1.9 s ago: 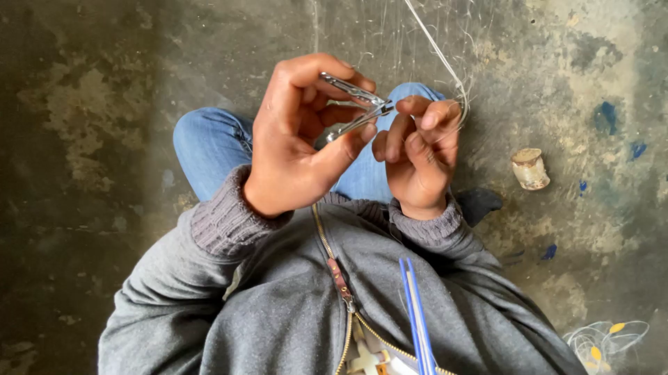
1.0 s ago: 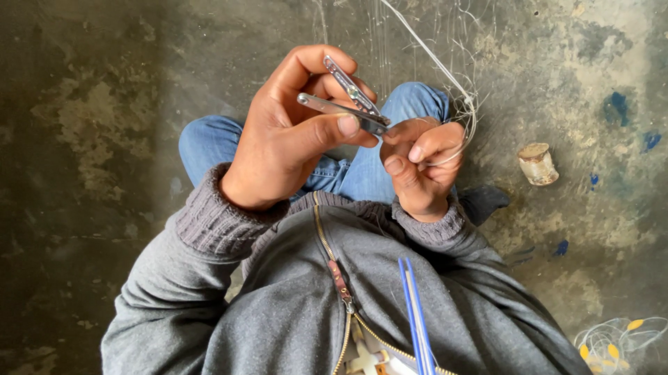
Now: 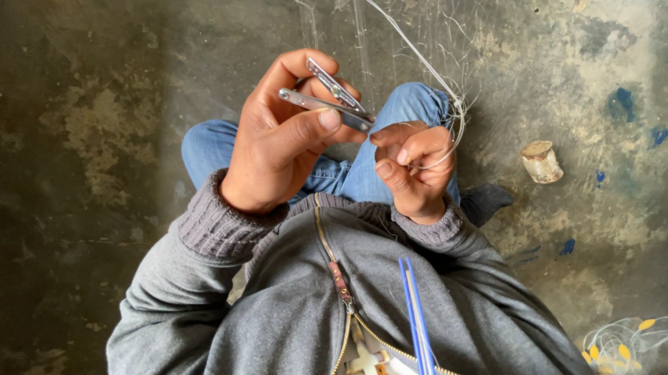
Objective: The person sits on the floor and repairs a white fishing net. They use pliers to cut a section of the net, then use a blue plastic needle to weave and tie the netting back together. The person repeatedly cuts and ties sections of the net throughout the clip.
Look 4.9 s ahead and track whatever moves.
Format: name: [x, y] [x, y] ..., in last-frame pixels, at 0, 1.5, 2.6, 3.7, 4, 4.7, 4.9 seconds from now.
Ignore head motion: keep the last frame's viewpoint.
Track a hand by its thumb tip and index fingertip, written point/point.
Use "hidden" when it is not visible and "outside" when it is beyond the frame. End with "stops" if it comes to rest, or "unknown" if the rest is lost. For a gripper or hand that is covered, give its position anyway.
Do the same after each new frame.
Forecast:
metal nail clipper: [336, 102] [348, 144] [351, 157] [356, 157] [339, 168] hidden hidden
white fishing net: [417, 57] [403, 63] [399, 49] [409, 47] [408, 44] outside outside
left hand: [336, 118]/[332, 69] [353, 156]/[342, 130] [344, 159]/[343, 129] [345, 149]/[357, 136] [340, 164]/[333, 158] [265, 226]/[276, 205] [270, 222]/[279, 202]
right hand: [383, 165]/[408, 156] [386, 172]/[403, 164] [398, 196]/[408, 182] [383, 184]/[395, 176] [384, 180]/[378, 169] [515, 48]/[508, 33] [526, 64]/[518, 52]

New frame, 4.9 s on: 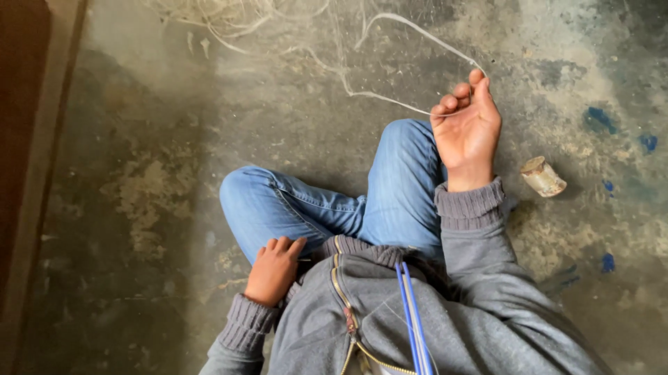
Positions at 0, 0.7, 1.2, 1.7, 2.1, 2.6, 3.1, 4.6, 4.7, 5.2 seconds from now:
blue plastic netting needle: [414, 321] [414, 321] [414, 321] [414, 321] [414, 321] [420, 227] [281, 125] [176, 187] [181, 183] [176, 200]
white fishing net: [344, 44] [323, 55] [244, 44] [243, 42] [228, 41] [276, 6] outside [239, 15] [246, 7] outside
left hand: [297, 260]/[304, 240] [349, 202]/[363, 181] [231, 136]/[256, 138] [208, 154]/[224, 147] [198, 161]/[198, 164] [406, 202]/[407, 199] [257, 106]/[274, 114] [163, 168]/[170, 168] [169, 164]/[175, 165] [196, 188]/[201, 183]
right hand: [484, 81]/[476, 75] [465, 4]/[446, 24] [400, 46]/[391, 50] [383, 75]/[382, 74] [366, 69]/[364, 76] [377, 81]/[374, 76] [379, 65]/[381, 59] [409, 92]/[401, 85] [419, 87]/[410, 83] [414, 74]/[408, 67]

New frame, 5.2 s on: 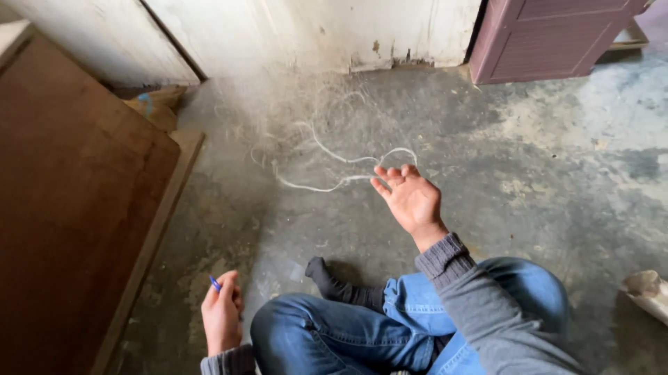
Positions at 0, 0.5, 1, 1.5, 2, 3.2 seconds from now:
blue plastic netting needle: [218, 286] [321, 226] [338, 210] [276, 238] [249, 256] [384, 238]
white fishing net: [313, 130] [311, 139] [307, 146] [280, 170] [280, 162] [312, 135]
left hand: [230, 278]/[236, 273] [283, 216]/[290, 207] [273, 214]/[281, 201] [237, 235]/[231, 229] [220, 246]/[209, 241] [353, 232]/[363, 219]
right hand: [412, 180]/[406, 174] [400, 183]/[405, 178] [371, 194]/[374, 190] [446, 150]/[442, 153] [472, 149]/[480, 150] [386, 220]/[394, 220]

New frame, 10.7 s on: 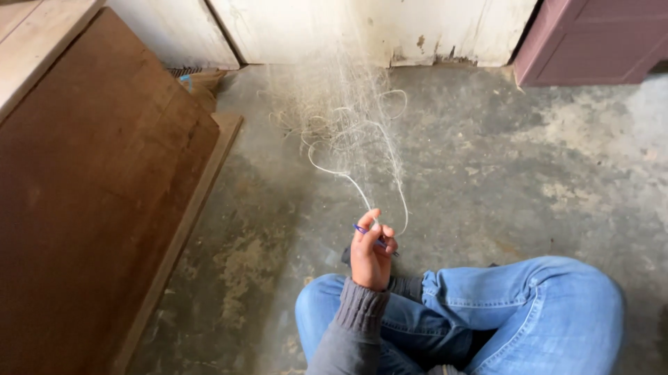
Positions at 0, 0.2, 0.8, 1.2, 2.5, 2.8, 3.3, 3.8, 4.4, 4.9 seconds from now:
blue plastic netting needle: [371, 235] [380, 236] [301, 237] [281, 241] [315, 257] [271, 272] [295, 258] [338, 241] [368, 221] [377, 228]
white fishing net: [339, 125] [348, 123] [343, 120] [318, 122] [337, 145] [316, 149] [312, 119] [344, 122] [341, 120] [334, 114]
left hand: [379, 225]/[377, 214] [388, 230]/[384, 226] [296, 232]/[289, 228] [291, 232]/[291, 224] [309, 241]/[308, 235] [262, 255]/[259, 248] [293, 251]/[307, 243] [336, 225]/[344, 231] [357, 207]/[370, 208] [371, 212]/[379, 210]

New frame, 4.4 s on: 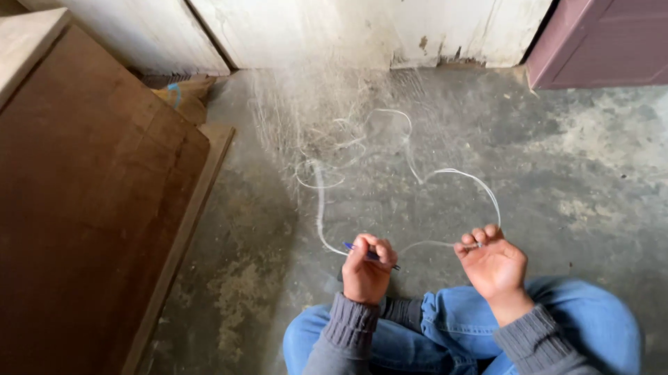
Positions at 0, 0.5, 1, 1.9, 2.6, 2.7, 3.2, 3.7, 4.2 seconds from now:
metal nail clipper: hidden hidden hidden hidden hidden hidden [456, 280] [418, 149] [320, 185]
blue plastic netting needle: [372, 256] [382, 263] [371, 257] hidden hidden hidden [417, 289] [385, 170] [306, 211]
white fishing net: [339, 141] [332, 137] [338, 148] [334, 142] [363, 147] [370, 140] [388, 142] [383, 108] [318, 118]
left hand: [360, 240]/[373, 241] [375, 244]/[383, 243] [355, 238]/[369, 237] unknown
right hand: [497, 241]/[490, 233] [479, 166]/[416, 172] [546, 185]/[445, 163] [566, 181]/[485, 170] [585, 180]/[535, 164] [590, 176]/[545, 160] [592, 166]/[553, 143] [587, 171]/[531, 158] [498, 185]/[451, 187]

